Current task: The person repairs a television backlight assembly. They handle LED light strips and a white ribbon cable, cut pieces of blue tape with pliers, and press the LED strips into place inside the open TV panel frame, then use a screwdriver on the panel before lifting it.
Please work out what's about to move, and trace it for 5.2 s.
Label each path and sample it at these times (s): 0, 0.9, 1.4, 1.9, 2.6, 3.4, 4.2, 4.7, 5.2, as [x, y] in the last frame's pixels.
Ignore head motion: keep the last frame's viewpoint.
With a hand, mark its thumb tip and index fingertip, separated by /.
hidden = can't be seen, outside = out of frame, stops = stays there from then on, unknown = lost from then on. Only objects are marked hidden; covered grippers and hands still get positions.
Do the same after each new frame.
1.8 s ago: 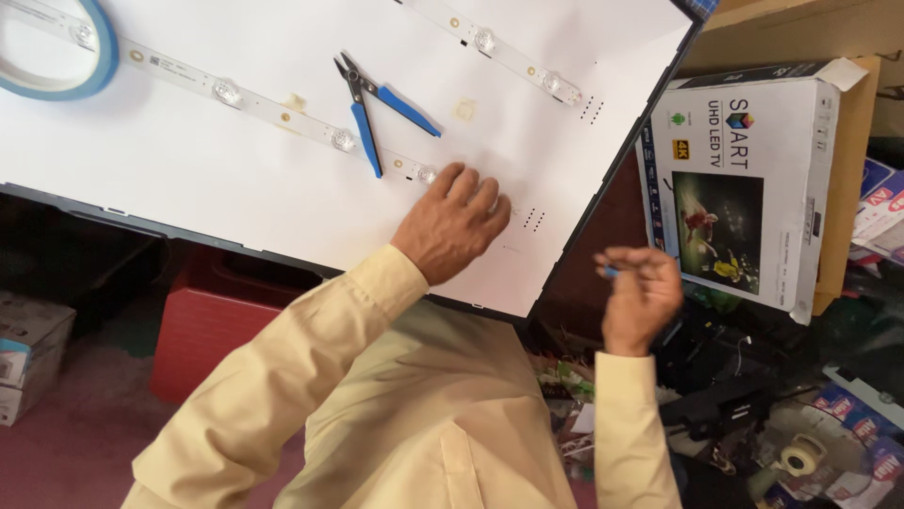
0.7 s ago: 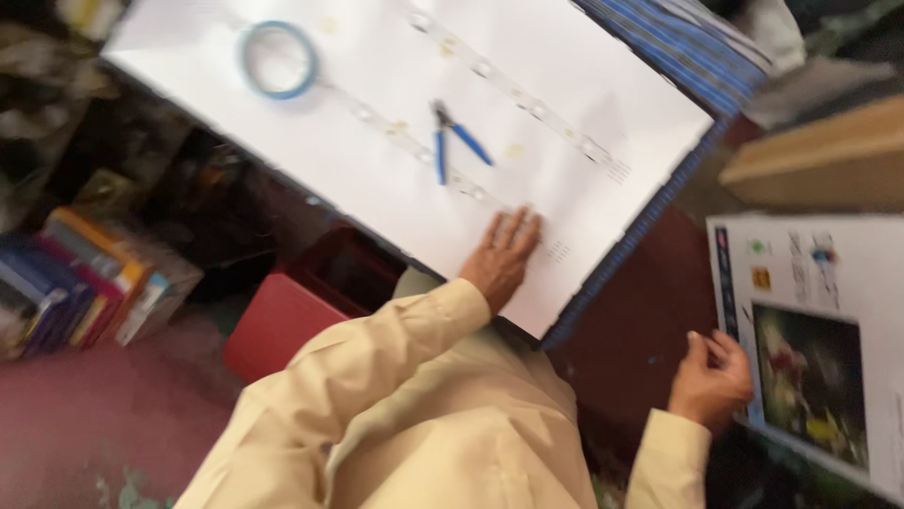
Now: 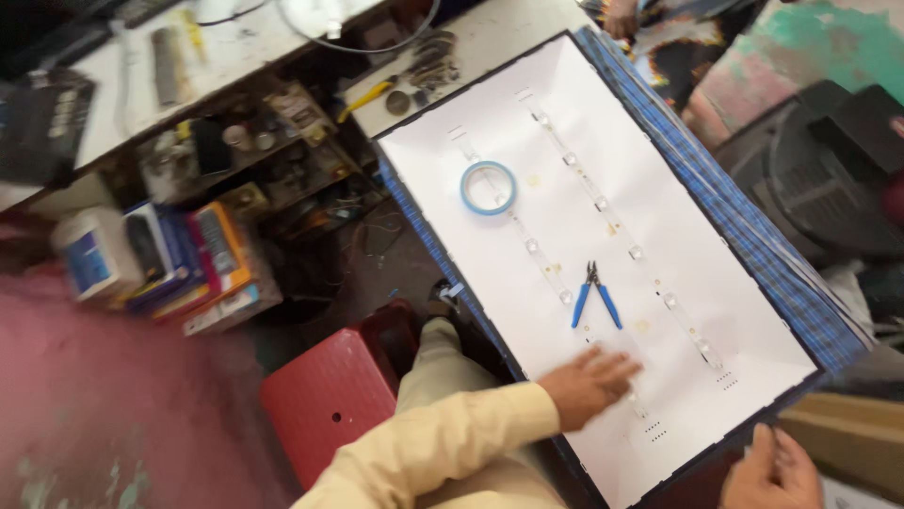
roll of blue tape: [487, 188] [509, 199] [535, 223] [593, 284] [610, 341] [580, 308] [587, 266] [596, 275] [591, 273]
blue-handled cutting pliers: [595, 293] [595, 293] [595, 293] [595, 293] [595, 293] [601, 302] [629, 324] stops
left hand: [599, 394]/[621, 381] [490, 232]/[492, 221] [513, 257]/[520, 242] [559, 312]/[569, 301] [598, 377]/[598, 349] [565, 332]/[607, 308] [574, 298]/[618, 263] [574, 317]/[631, 283] [568, 315]/[629, 283]
right hand: [762, 426]/[769, 428] [518, 229]/[533, 215] [536, 257]/[546, 256] [588, 316]/[602, 315] [646, 371]/[638, 370] [585, 326]/[624, 317] [614, 336]/[610, 320] [595, 337]/[620, 313] [592, 328]/[612, 311]

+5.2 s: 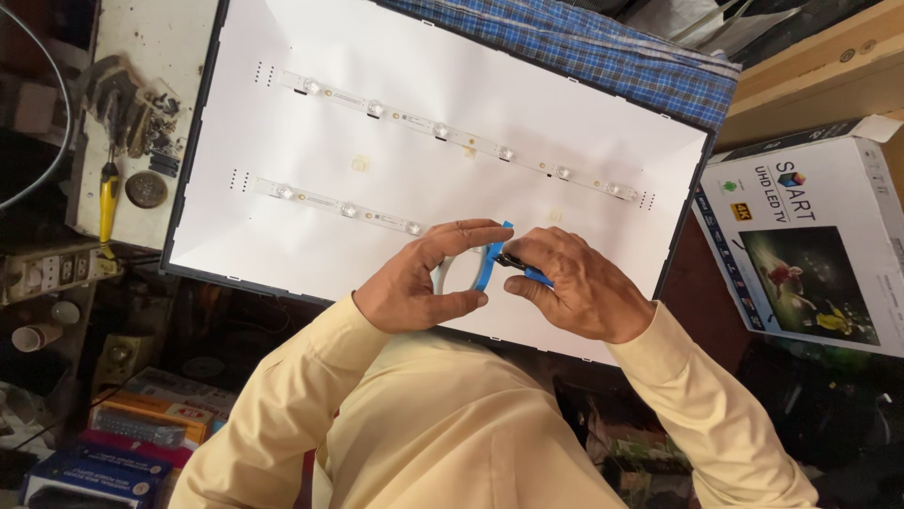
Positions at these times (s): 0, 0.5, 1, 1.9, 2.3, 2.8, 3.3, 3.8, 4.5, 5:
roll of blue tape: [466, 271] [459, 270] [453, 266] [405, 261] [402, 241] [397, 173] [392, 194] stops
blue-handled cutting pliers: [525, 269] [517, 266] [510, 265] hidden hidden [505, 209] stops
small piece of blue tape: hidden hidden hidden hidden [465, 206] [643, 193] [630, 212] [631, 177] [615, 191] [627, 221]
left hand: [477, 303]/[505, 234] [470, 304]/[499, 235] [463, 302]/[496, 236] [424, 289]/[437, 192] [421, 275]/[428, 141] [411, 226]/[447, 155] [577, 206]/[591, 184] [591, 193]/[593, 193] stops
right hand: [504, 288]/[509, 254] [497, 286]/[507, 250] [487, 275]/[500, 258] [468, 225]/[466, 227] [472, 190]/[473, 193] [651, 203]/[644, 201] [649, 209]/[640, 214] [643, 172]/[635, 182] [624, 179]/[620, 190] [647, 225]/[639, 228]

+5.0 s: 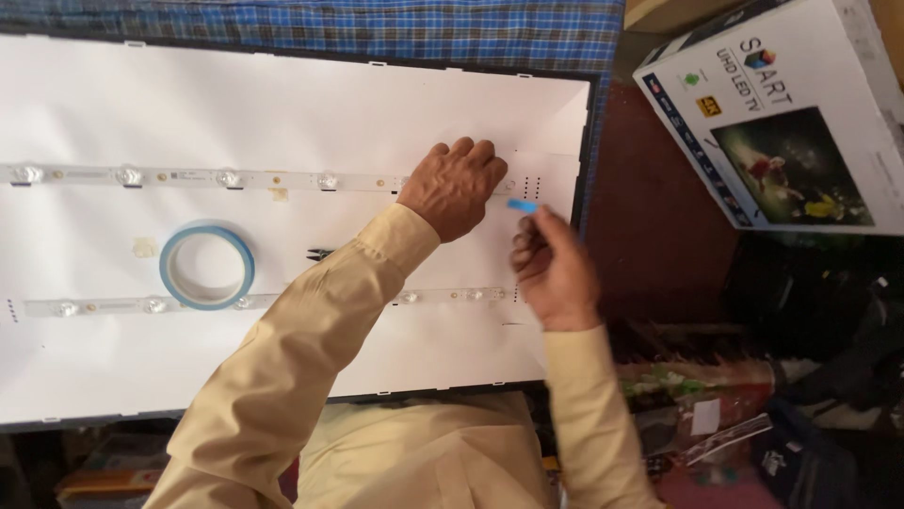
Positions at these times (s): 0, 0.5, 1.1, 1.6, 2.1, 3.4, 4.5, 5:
small piece of blue tape: [521, 206] [505, 212] [507, 192] stops
left hand: [473, 183]/[485, 176] [464, 188]/[484, 172] [469, 186]/[485, 167] [472, 187]/[487, 166] [473, 186]/[489, 168] [479, 194]/[496, 176] [479, 198]/[478, 200] [474, 192]/[486, 184]
right hand: [545, 208]/[537, 211] [513, 219]/[511, 221] [505, 204]/[505, 210] [505, 201]/[505, 208] [503, 192]/[499, 198] [505, 201]/[497, 195] [511, 214]/[516, 191] [510, 216]/[511, 191]

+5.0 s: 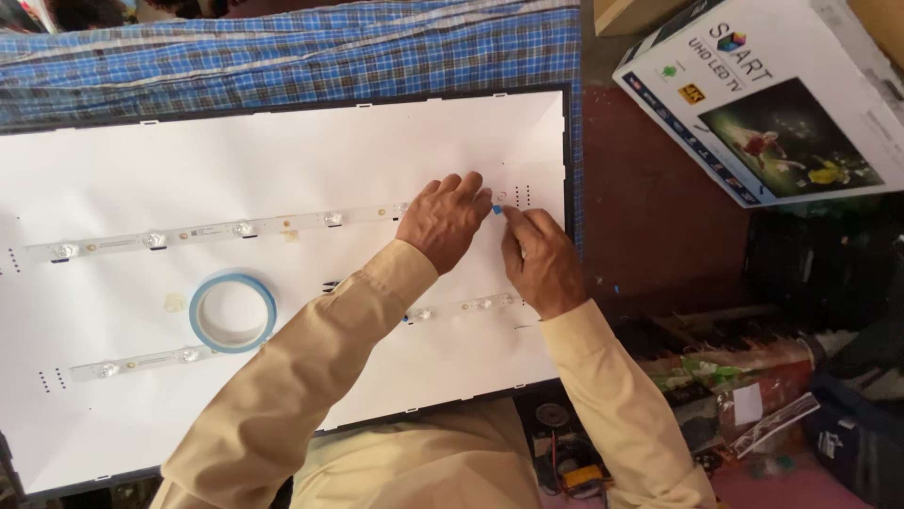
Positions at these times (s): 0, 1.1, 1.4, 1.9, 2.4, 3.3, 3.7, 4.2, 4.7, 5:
left hand: [469, 214]/[480, 204] [478, 207]/[488, 197] [480, 203]/[491, 197] [478, 204]/[490, 195] [481, 200]/[494, 192] [480, 207]/[485, 189] [477, 290]/[468, 259] [472, 294]/[465, 258] stops
right hand: [506, 231]/[504, 208] [512, 220]/[509, 207] [507, 219]/[504, 206] [519, 219]/[513, 207] [513, 216]/[509, 204] [515, 209]/[510, 197] [508, 207]/[509, 200] [514, 201]/[510, 193] [509, 201]/[508, 199] [512, 197]/[512, 190]

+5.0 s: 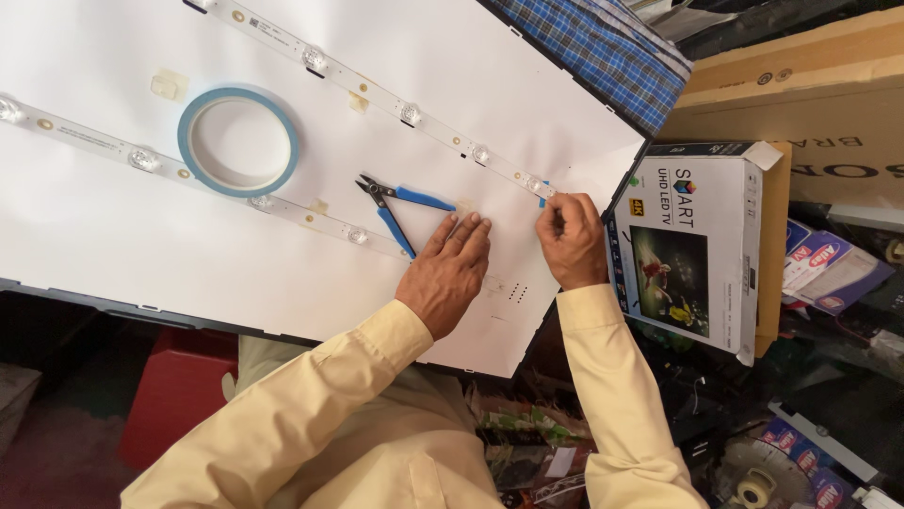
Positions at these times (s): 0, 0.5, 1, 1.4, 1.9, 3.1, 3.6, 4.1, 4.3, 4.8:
small piece of blue tape: [542, 199] [543, 196] [542, 200] [542, 197] hidden [551, 198] [587, 186] hidden hidden hidden
LED backlight strip: [363, 86] [363, 86] [363, 86] [363, 86] [358, 88] [356, 87] [357, 88] [355, 87] [351, 86] [341, 84]
left hand: [466, 273]/[480, 238] [467, 273]/[478, 238] [464, 274]/[478, 239] [475, 268]/[484, 237] [520, 192]/[514, 195] [523, 192]/[523, 176] [517, 187]/[522, 171] [510, 186]/[520, 173] [508, 180]/[516, 170] [514, 180]/[522, 166]
right hand: [546, 206]/[551, 200] [541, 209]/[547, 209] [550, 204]/[555, 200] [544, 210]/[549, 203] [542, 208]/[553, 200] [550, 199]/[564, 194] [584, 199]/[595, 195] [643, 289]/[644, 285] [619, 286]/[615, 295] [531, 232]/[540, 213]

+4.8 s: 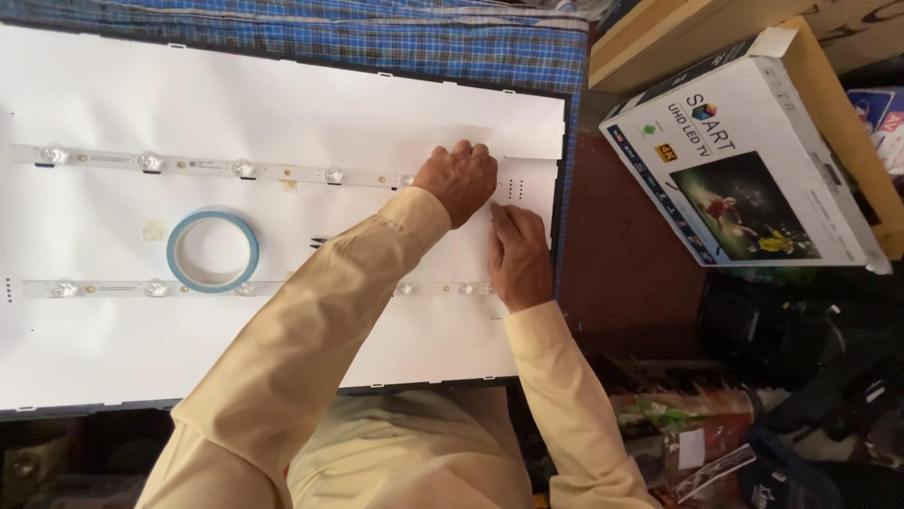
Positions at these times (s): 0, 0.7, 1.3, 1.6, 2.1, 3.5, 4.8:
left hand: [469, 186]/[472, 171] [466, 195]/[473, 172] [470, 190]/[475, 170] [470, 195]/[479, 168] [471, 198]/[482, 166] [476, 169]/[485, 180] [476, 190]/[469, 167]
right hand: [493, 227]/[492, 206] [491, 231]/[489, 197] [495, 233]/[493, 198] [494, 233]/[492, 196] [495, 232]/[490, 190] [490, 240]/[491, 186] [501, 212]/[506, 203]

